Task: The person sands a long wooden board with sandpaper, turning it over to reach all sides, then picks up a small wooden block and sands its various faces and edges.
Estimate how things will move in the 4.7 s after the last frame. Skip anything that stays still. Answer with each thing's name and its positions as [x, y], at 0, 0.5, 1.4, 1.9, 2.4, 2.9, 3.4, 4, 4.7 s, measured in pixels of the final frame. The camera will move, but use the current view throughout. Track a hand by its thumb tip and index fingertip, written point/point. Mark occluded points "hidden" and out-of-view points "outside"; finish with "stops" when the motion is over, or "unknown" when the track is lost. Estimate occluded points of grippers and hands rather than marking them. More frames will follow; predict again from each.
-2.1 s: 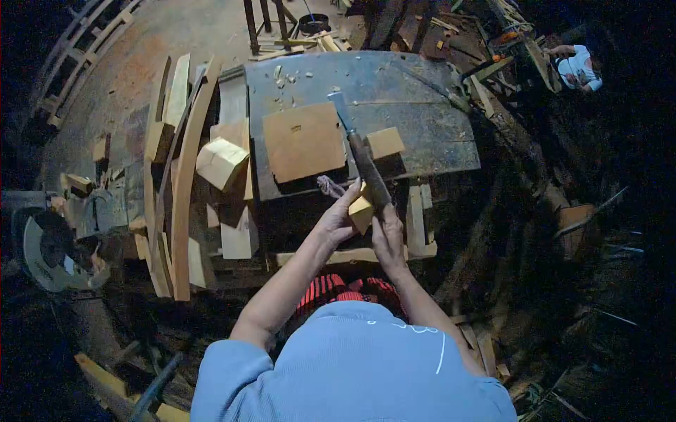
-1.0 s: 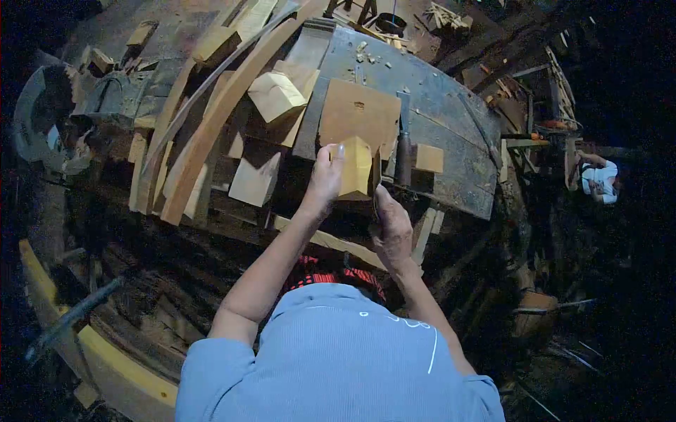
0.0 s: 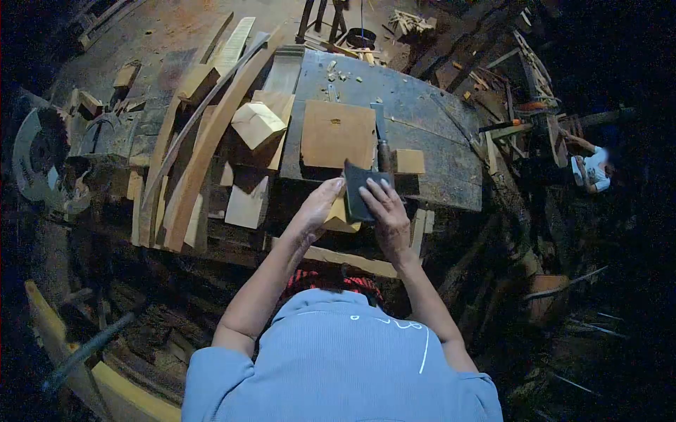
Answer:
small yellowish wooden block: [339, 215] [333, 219] [349, 209] [344, 194] [332, 183] [326, 179] [359, 173] [358, 203] [348, 206]
dark sandpaper sheet: [367, 191] [360, 205] [377, 182] [408, 172] [364, 187] [370, 201] [409, 157] [399, 138] [363, 170]
left hand: [340, 181]/[352, 181] [344, 187]/[352, 186] [345, 181]/[357, 185] [351, 192]/[339, 165] [347, 199]/[330, 159] [324, 191]/[314, 151] [369, 188]/[337, 163] [357, 207]/[356, 186] [353, 200]/[355, 183]
right hand: [373, 210]/[365, 189] [373, 217]/[360, 200] [393, 197]/[383, 171] [392, 204]/[389, 199] [381, 205]/[366, 183] [393, 217]/[375, 197] [396, 175]/[379, 179] [399, 177]/[401, 158] [384, 207]/[367, 174]

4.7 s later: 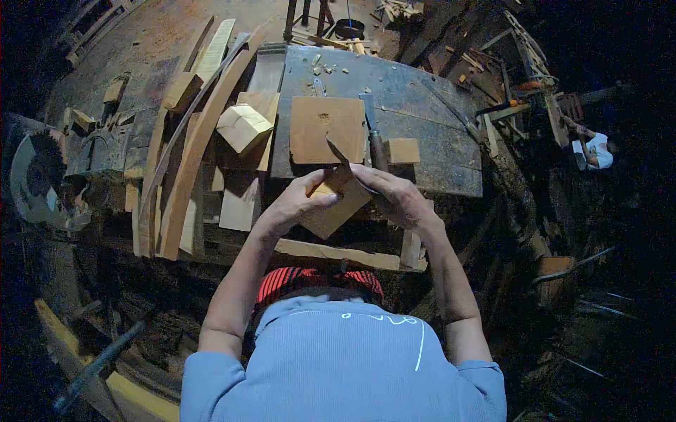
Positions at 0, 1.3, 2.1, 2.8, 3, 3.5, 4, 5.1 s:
small yellowish wooden block: [335, 204] [341, 187] [326, 148] [334, 187] [324, 179] [325, 174] [292, 152] [316, 176]
dark sandpaper sheet: [348, 165] [368, 144] [321, 179] [357, 147] [352, 153] [350, 178] [344, 190] [347, 179]
left hand: [338, 197]/[341, 178] [324, 163]/[341, 163] [301, 169]/[326, 169] [320, 175]/[338, 167] [305, 164]/[330, 162] [309, 167]/[332, 163] [273, 149]/[297, 146] [299, 163]/[326, 160]
right hand: [374, 201]/[351, 169] [373, 183]/[363, 157] [333, 213]/[315, 194] [365, 180]/[356, 154] [369, 196]/[352, 166] [362, 203]/[350, 162] [355, 231]/[347, 197] [356, 209]/[336, 196]

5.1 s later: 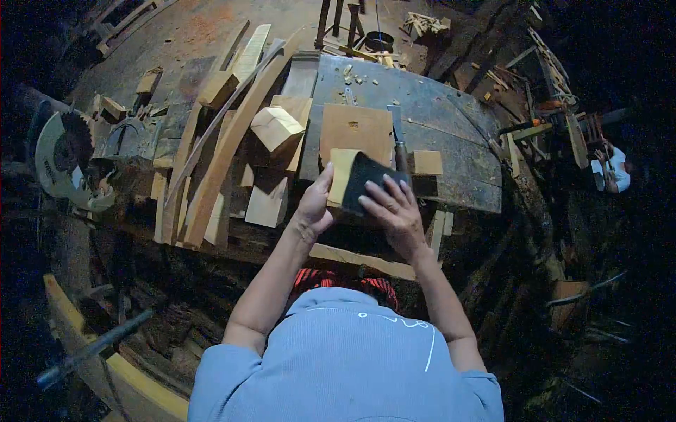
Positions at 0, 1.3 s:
small yellowish wooden block: [344, 178] [353, 200]
left hand: [329, 164]/[354, 164] [346, 172]/[366, 178]

